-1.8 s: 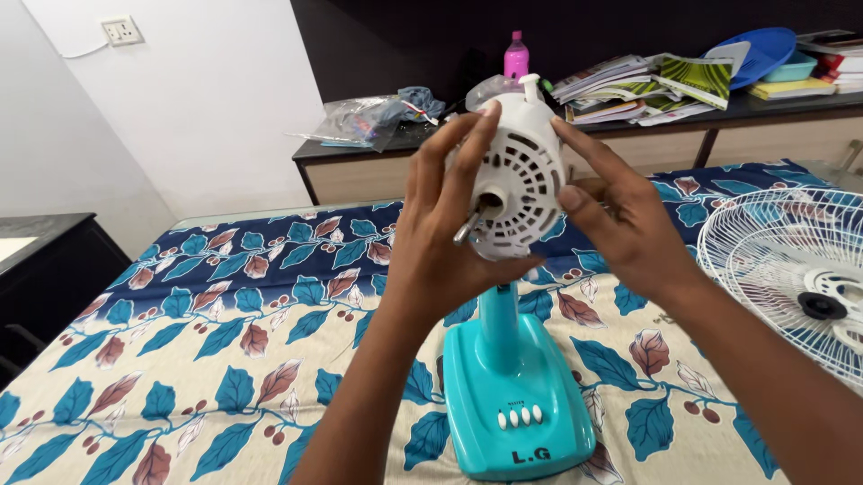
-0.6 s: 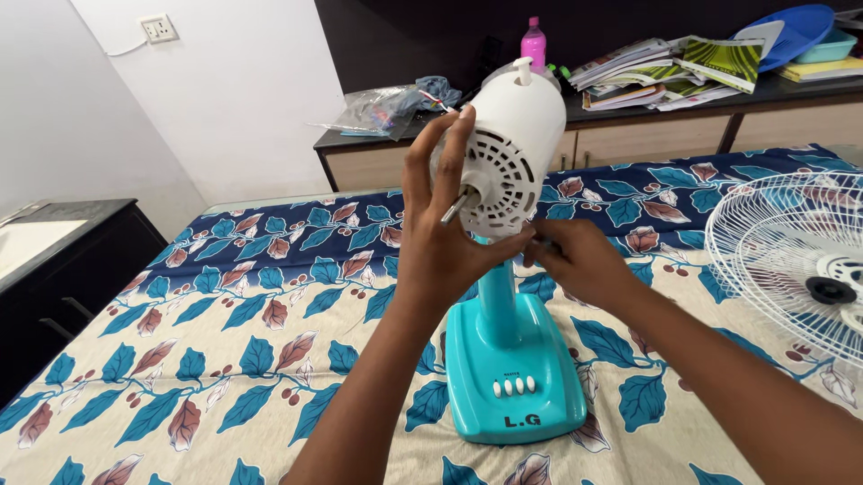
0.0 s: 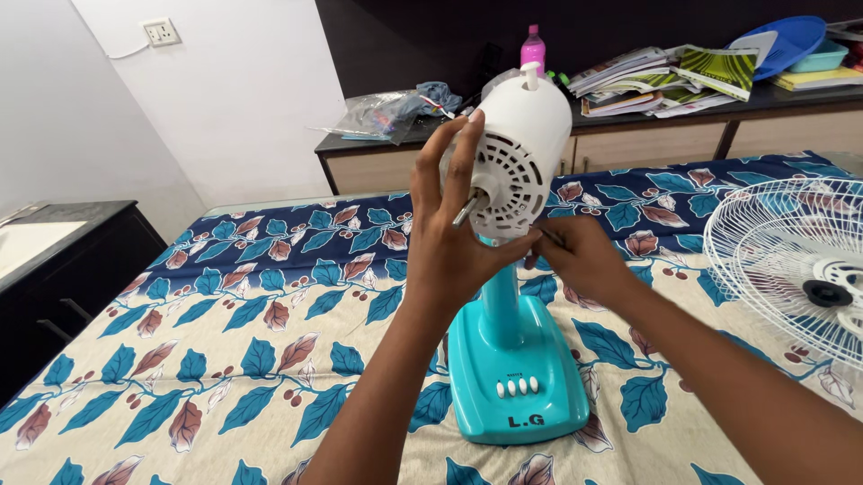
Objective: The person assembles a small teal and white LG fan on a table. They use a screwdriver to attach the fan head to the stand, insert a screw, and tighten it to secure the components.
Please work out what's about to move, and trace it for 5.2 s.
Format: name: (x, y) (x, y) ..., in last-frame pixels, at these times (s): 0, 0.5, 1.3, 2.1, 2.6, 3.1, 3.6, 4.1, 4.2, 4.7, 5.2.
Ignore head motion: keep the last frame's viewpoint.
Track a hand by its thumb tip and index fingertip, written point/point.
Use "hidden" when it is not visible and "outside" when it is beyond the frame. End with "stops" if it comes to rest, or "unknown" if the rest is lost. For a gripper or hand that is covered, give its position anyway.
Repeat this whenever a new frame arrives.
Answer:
teal and white table fan: (499, 269) (503, 268) (501, 272) (505, 269) (511, 252) (528, 243) (536, 263) (528, 258) stops
green screwdriver: (553, 238) (560, 243) (561, 240) (569, 251) (569, 214) (604, 197) (621, 221) (628, 223) (632, 225) (623, 227) (629, 229)
left hand: (540, 242)/(480, 123) (540, 247)/(484, 120) (543, 241)/(481, 118) (556, 248)/(482, 123) (551, 285)/(507, 217) (551, 260)/(520, 209) (533, 310)/(501, 226) (476, 120)/(489, 105) (483, 115)/(496, 104) (478, 124)/(522, 121) (475, 127)/(502, 117)
right hand: (535, 245)/(524, 246) (540, 254)/(535, 243) (537, 253)/(528, 232) (545, 256)/(538, 240) (503, 211)/(580, 123) (549, 185)/(567, 157) (573, 220)/(584, 174) (564, 215)/(588, 143) (565, 216)/(590, 149) (569, 202)/(587, 139) (574, 200)/(589, 142)

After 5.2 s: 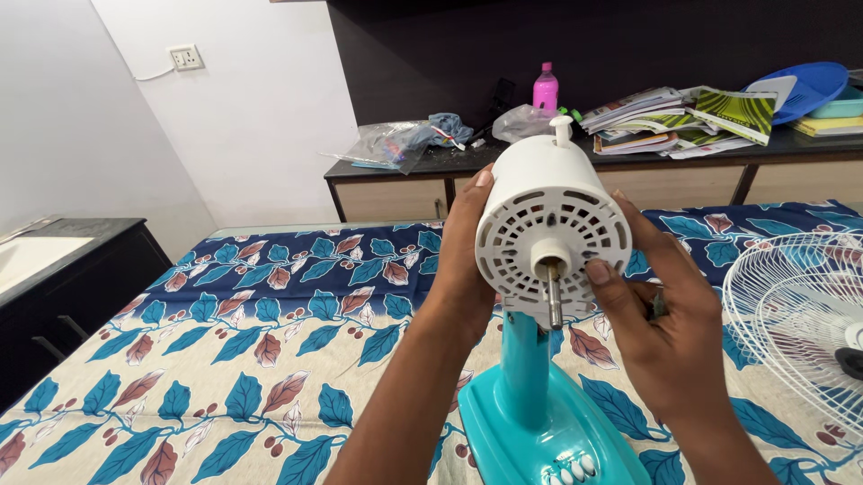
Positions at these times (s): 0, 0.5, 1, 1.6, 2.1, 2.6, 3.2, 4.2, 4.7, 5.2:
teal and white table fan: (531, 323) (530, 320) (529, 321) (537, 315) (545, 307) (546, 305) (545, 306) (539, 303) (549, 295) (545, 298)
green screwdriver: (655, 304) (638, 303) (632, 308) (684, 318) (749, 381) (701, 396) stops
small metal screw: hidden hidden hidden hidden hidden hidden hidden hidden (672, 300) (644, 229)
left hand: (484, 175)/(514, 163) (479, 176)/(495, 170) (479, 182)/(493, 176) (598, 308)/(496, 197) (607, 304)/(497, 195) (604, 300)/(499, 196) (604, 299)/(503, 189) (604, 298)/(492, 190) (602, 294)/(504, 180) (607, 291)/(518, 181)
right hand: (592, 265)/(610, 201) (596, 264)/(614, 200) (594, 265)/(614, 205) (610, 281)/(621, 223) (707, 379)/(702, 355) (693, 371)/(695, 360) (698, 367)/(689, 358) (705, 382)/(709, 379) (684, 319)/(680, 304) (661, 246)/(659, 229)

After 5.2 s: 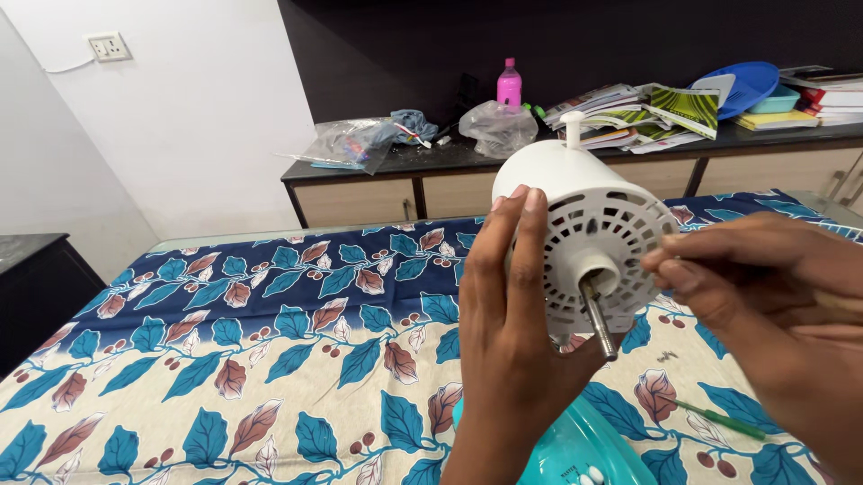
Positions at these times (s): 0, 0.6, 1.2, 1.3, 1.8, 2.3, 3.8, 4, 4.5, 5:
small metal screw: (657, 248) (633, 238) (600, 241) (598, 238) (589, 238) stops
left hand: (619, 316)/(531, 201) (624, 322)/(526, 206) (611, 317)/(530, 204) (610, 323)/(532, 207) (616, 328)/(535, 207) (617, 325)/(535, 210) stops
right hand: (676, 267)/(673, 248) (650, 255)/(648, 227) (627, 263)/(618, 225) (619, 264)/(619, 226) (610, 259)/(614, 234) (606, 259)/(609, 240) (604, 256)/(635, 182) (594, 254)/(591, 180) (602, 252)/(593, 179) (603, 253)/(596, 180)

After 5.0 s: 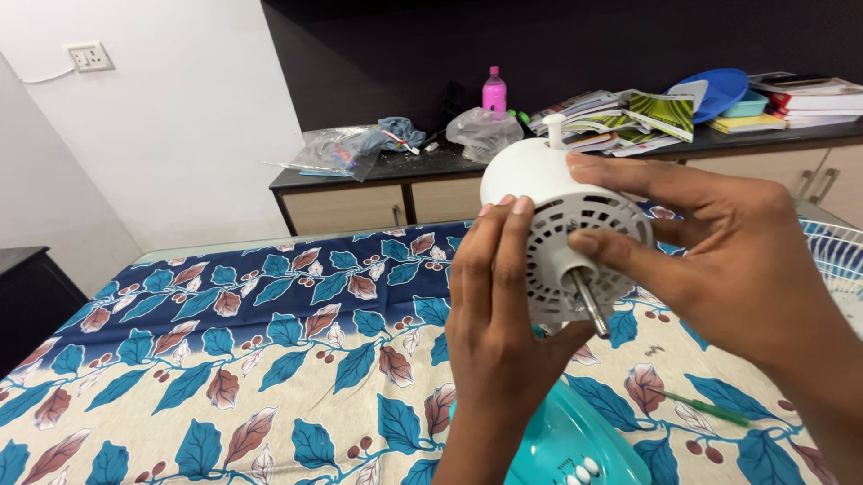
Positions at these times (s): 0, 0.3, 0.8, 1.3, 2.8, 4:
teal and white table fan: (546, 321) (545, 328) (557, 353) (556, 377) (525, 363) (553, 426)
green screwdriver: (704, 407) (704, 407) (688, 410) (745, 399) outside outside
left hand: (605, 311)/(519, 209) (599, 310)/(511, 209) (612, 319)/(523, 215) (619, 330)/(528, 222) (585, 355)/(540, 299) (591, 412)/(468, 234)
right hand: (583, 241)/(575, 174) (675, 278)/(656, 253) (699, 423)/(698, 411) (715, 385)/(720, 370) (695, 356)/(688, 308) (745, 379)/(747, 326)

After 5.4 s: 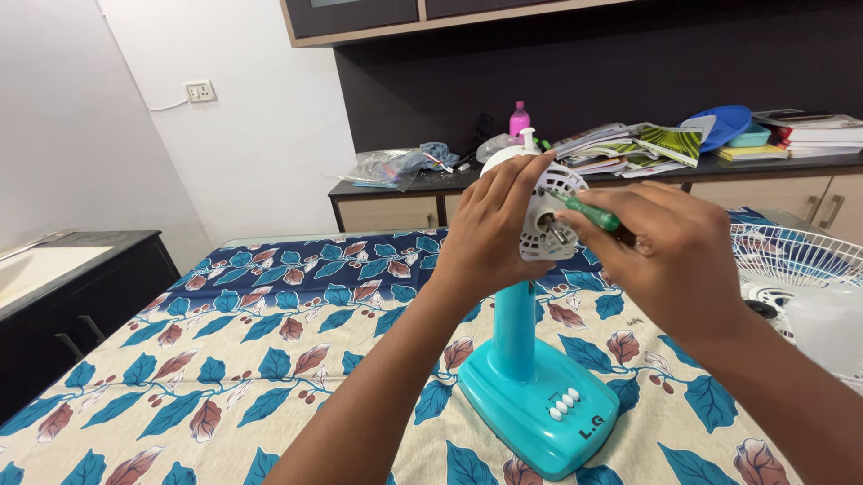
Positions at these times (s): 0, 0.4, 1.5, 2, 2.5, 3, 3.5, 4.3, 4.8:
green screwdriver: (591, 213) (577, 198) (576, 193) (571, 195) (569, 194) (577, 203) (566, 201) (578, 200) (560, 192)
left hand: (548, 267)/(547, 151) (546, 266)/(545, 153) (547, 264)/(545, 155) (547, 266)/(545, 158) (547, 263)/(544, 157) (543, 278)/(495, 163) (527, 281)/(518, 162) (534, 278)/(519, 164) (534, 275)/(522, 164)
right hand: (567, 227)/(580, 199) (574, 214)/(584, 189) (576, 213)/(594, 173) (574, 218)/(612, 205) (563, 209)/(604, 206) (571, 220)/(594, 197) (581, 223)/(581, 203) (578, 219)/(582, 192) (583, 220)/(573, 193)

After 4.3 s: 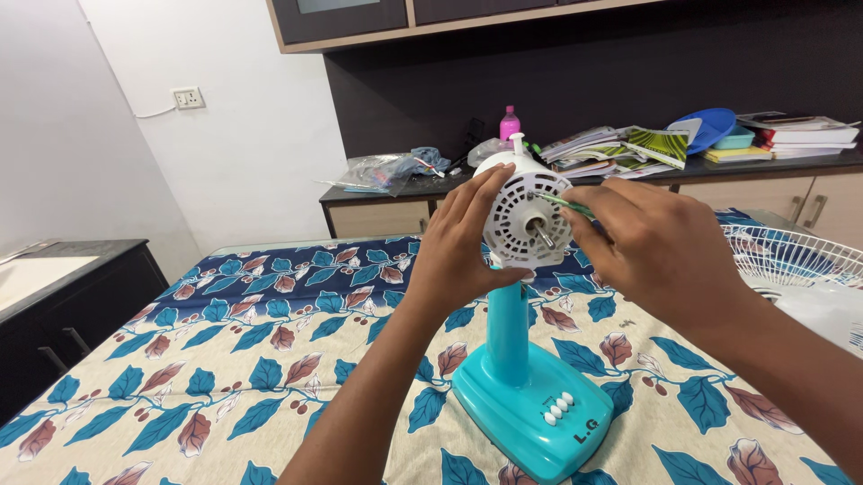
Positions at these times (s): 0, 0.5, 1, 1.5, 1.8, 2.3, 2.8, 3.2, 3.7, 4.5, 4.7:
green screwdriver: (570, 205) (552, 197) (547, 195) (554, 197) (554, 197) (558, 198) (558, 195) (545, 189) stops
left hand: (528, 283)/(511, 170) (528, 280)/(514, 169) (531, 279)/(514, 168) (523, 286)/(514, 164) (516, 285)/(517, 158) (515, 282)/(525, 159) stops
right hand: (571, 224)/(574, 197) (575, 225)/(565, 198) (595, 243)/(565, 194) (601, 242)/(573, 189) (604, 242)/(568, 196) (604, 233)/(577, 199) (608, 241)/(577, 186) (565, 216)/(556, 184) (598, 224)/(562, 187) (585, 219)/(554, 192) (591, 222)/(563, 192)

